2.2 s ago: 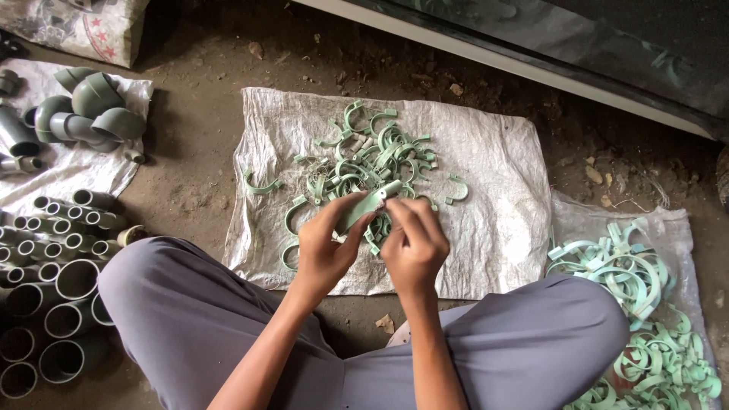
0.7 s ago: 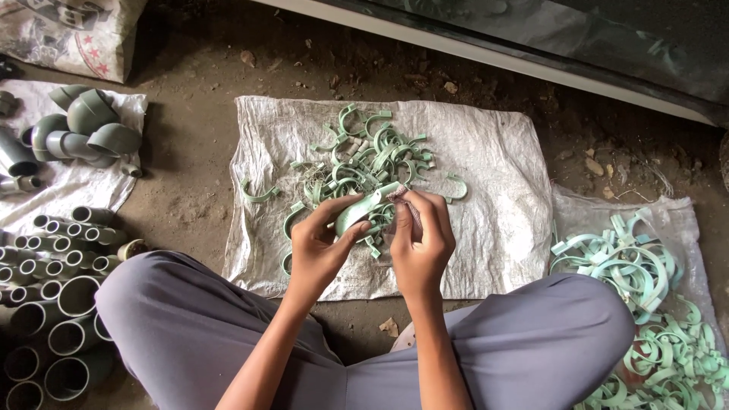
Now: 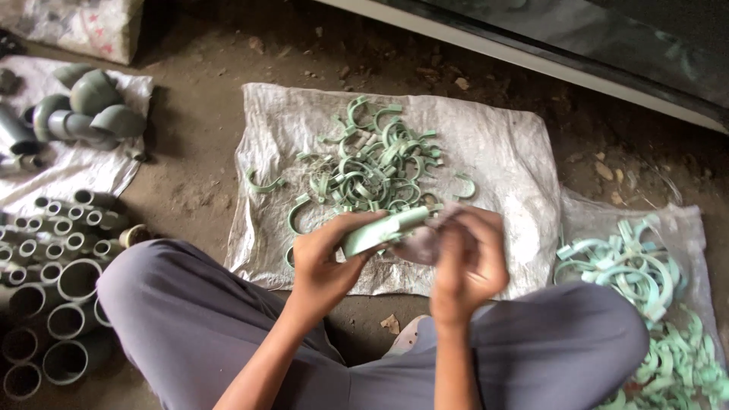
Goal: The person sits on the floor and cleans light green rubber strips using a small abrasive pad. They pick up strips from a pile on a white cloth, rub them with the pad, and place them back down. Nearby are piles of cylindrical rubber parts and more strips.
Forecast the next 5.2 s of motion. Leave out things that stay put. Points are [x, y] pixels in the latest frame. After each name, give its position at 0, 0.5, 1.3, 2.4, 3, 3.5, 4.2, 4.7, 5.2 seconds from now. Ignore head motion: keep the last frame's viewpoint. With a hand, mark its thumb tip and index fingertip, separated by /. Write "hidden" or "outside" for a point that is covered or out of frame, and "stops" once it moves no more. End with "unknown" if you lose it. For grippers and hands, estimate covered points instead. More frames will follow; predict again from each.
light green curved clamp strip: [379, 231] [382, 241] [371, 219] [375, 226] [371, 230] [368, 227] [363, 223] [353, 215] [359, 226]
small pinkish-grey abrasive pad: [424, 241] [467, 255] [444, 221] [408, 226] [402, 234] [413, 237] [400, 231] [422, 222] [417, 229]
left hand: [385, 243]/[381, 213] [394, 257]/[390, 227] [381, 231]/[374, 207] [390, 233]/[378, 219] [385, 239]/[371, 225] [380, 236]/[370, 223] [376, 227]/[371, 217] [363, 222]/[353, 209] [376, 234]/[366, 220]
right hand: [450, 216]/[449, 216] [500, 237]/[491, 241] [464, 215]/[450, 212] [433, 222]/[407, 218] [429, 228]/[402, 222] [429, 214]/[414, 214] [422, 216]/[399, 215] [433, 216]/[416, 221] [435, 196]/[426, 197]

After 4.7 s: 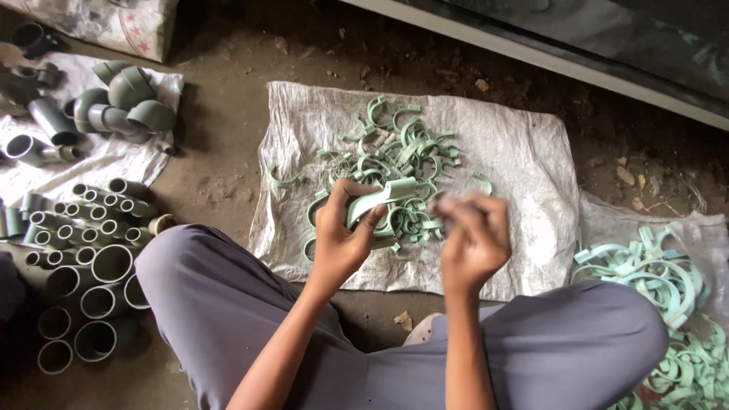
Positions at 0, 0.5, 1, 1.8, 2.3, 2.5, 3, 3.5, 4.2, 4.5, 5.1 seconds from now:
light green curved clamp strip: [376, 199] [382, 210] [380, 205] [356, 177] [344, 175] [347, 177] [350, 184] [354, 189] [383, 213] [392, 222] [410, 235]
small pinkish-grey abrasive pad: [442, 208] [436, 216] [426, 213] [445, 212] [420, 215] [446, 213] [425, 218] [422, 223] [425, 217] [436, 228] [456, 230]
left hand: [385, 207]/[376, 194] [398, 218]/[388, 204] [389, 215]/[379, 199] [393, 214]/[401, 219] [382, 205]/[386, 216] [387, 208]/[386, 215] [389, 210]/[393, 221] [391, 213]/[391, 219] [410, 231]/[412, 205] [414, 237]/[417, 210] [415, 248]/[422, 213]
right hand: [453, 203]/[437, 207] [454, 185]/[446, 185] [445, 189]/[457, 170] [452, 209]/[442, 197] [427, 208]/[414, 201] [440, 200]/[435, 193] [430, 211]/[415, 208] [421, 213]/[405, 215] [435, 217]/[419, 222] [441, 223]/[424, 226] [453, 217]/[439, 224]

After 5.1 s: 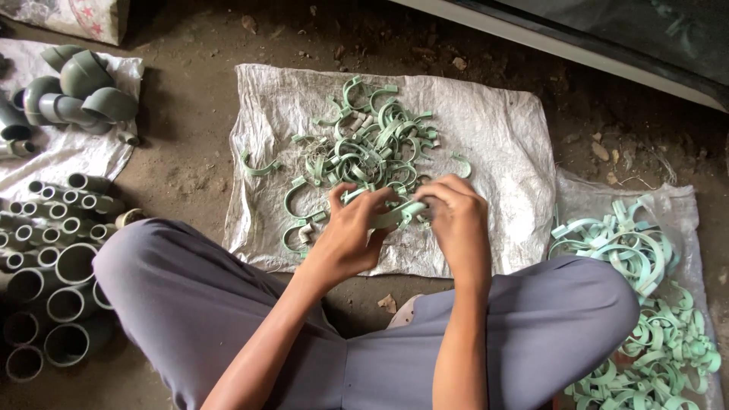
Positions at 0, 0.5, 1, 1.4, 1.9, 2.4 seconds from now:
light green curved clamp strip: [385, 216] [447, 325] [439, 281] [407, 252] [359, 232] [366, 251]
small pinkish-grey abrasive pad: [431, 208] [464, 221] [496, 232] [462, 275] [450, 287] [456, 264]
left hand: [390, 229]/[395, 193] [447, 345]/[418, 261] [435, 308]/[425, 229] [410, 272]/[408, 218] [388, 271]/[413, 246] [342, 251]/[353, 217]
right hand: [428, 196]/[413, 203] [466, 192]/[455, 192] [517, 221]/[520, 217] [489, 259]/[475, 251] [463, 284]/[461, 245] [494, 254]/[493, 223]

